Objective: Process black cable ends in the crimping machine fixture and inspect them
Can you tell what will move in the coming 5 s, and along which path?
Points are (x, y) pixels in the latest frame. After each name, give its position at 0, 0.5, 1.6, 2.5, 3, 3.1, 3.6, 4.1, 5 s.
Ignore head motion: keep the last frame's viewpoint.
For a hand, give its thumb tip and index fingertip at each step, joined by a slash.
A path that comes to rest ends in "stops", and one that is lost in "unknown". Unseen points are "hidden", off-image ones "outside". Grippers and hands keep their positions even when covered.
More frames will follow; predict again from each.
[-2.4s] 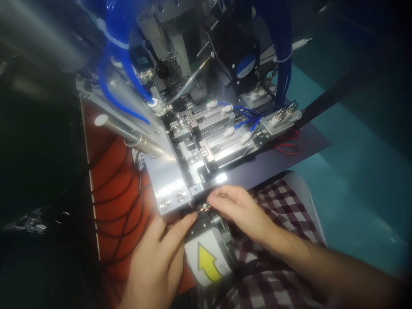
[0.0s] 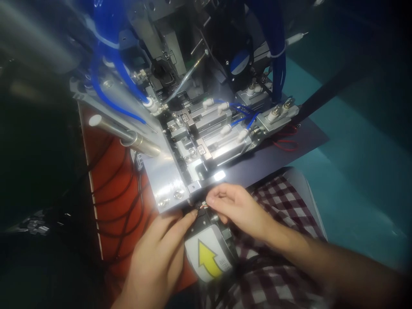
right hand: (206, 199)/(209, 206) (203, 210)/(203, 212) (211, 203)/(212, 210) (205, 208)/(212, 213) (212, 207)/(213, 211) (213, 206)/(214, 208) (211, 206)/(213, 210) (212, 205)/(215, 213) (211, 206)/(212, 208)

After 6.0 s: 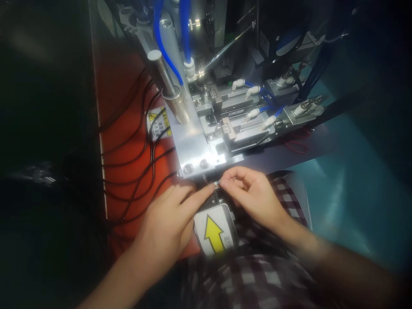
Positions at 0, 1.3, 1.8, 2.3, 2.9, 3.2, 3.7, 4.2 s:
right hand: (220, 183)/(223, 188) (224, 181)/(225, 184) (226, 186)/(220, 184) (232, 184)/(226, 180) (223, 184)/(225, 188) (226, 185)/(224, 188) stops

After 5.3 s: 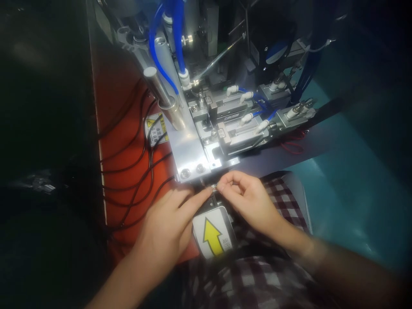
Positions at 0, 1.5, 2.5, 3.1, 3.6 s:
right hand: (217, 187)/(221, 194) (225, 192)/(222, 194) (225, 188)/(221, 190) (223, 189)/(222, 194) (221, 187)/(221, 192)

